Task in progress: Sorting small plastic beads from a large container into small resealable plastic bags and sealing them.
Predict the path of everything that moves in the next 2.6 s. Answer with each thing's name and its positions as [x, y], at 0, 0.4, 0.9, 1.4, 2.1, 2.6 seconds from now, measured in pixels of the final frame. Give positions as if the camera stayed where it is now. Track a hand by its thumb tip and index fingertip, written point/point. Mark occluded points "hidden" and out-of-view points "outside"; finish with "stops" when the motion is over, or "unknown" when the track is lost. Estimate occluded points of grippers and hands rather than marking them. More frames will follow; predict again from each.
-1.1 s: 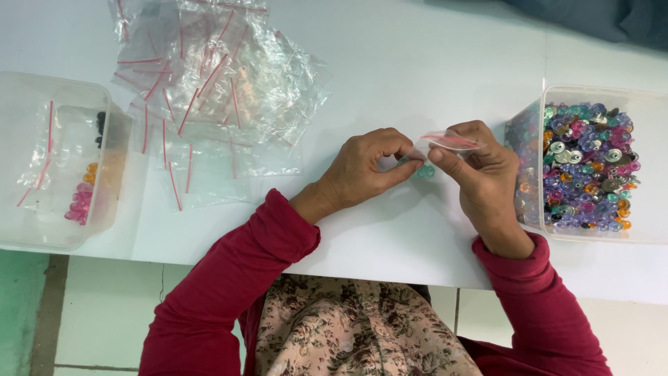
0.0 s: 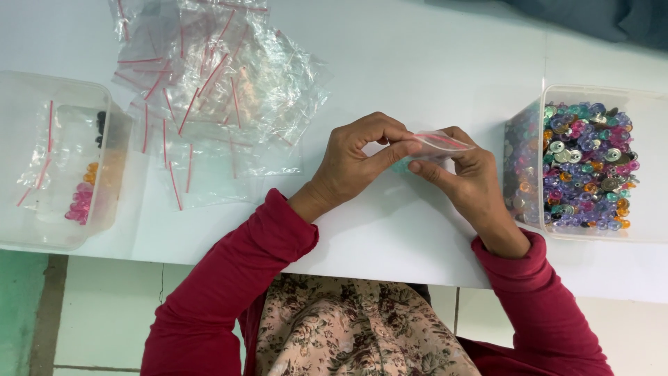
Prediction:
left hand: [416, 147]/[417, 141] [417, 149]/[418, 142] [417, 145]/[417, 143] [416, 145]/[417, 143] [420, 160]/[418, 154] [423, 168]/[421, 162]
right hand: [408, 163]/[413, 156] [395, 168]/[402, 160] [426, 154]/[430, 149] [442, 144]/[448, 142] [436, 151]/[443, 151] [435, 153]/[438, 140]

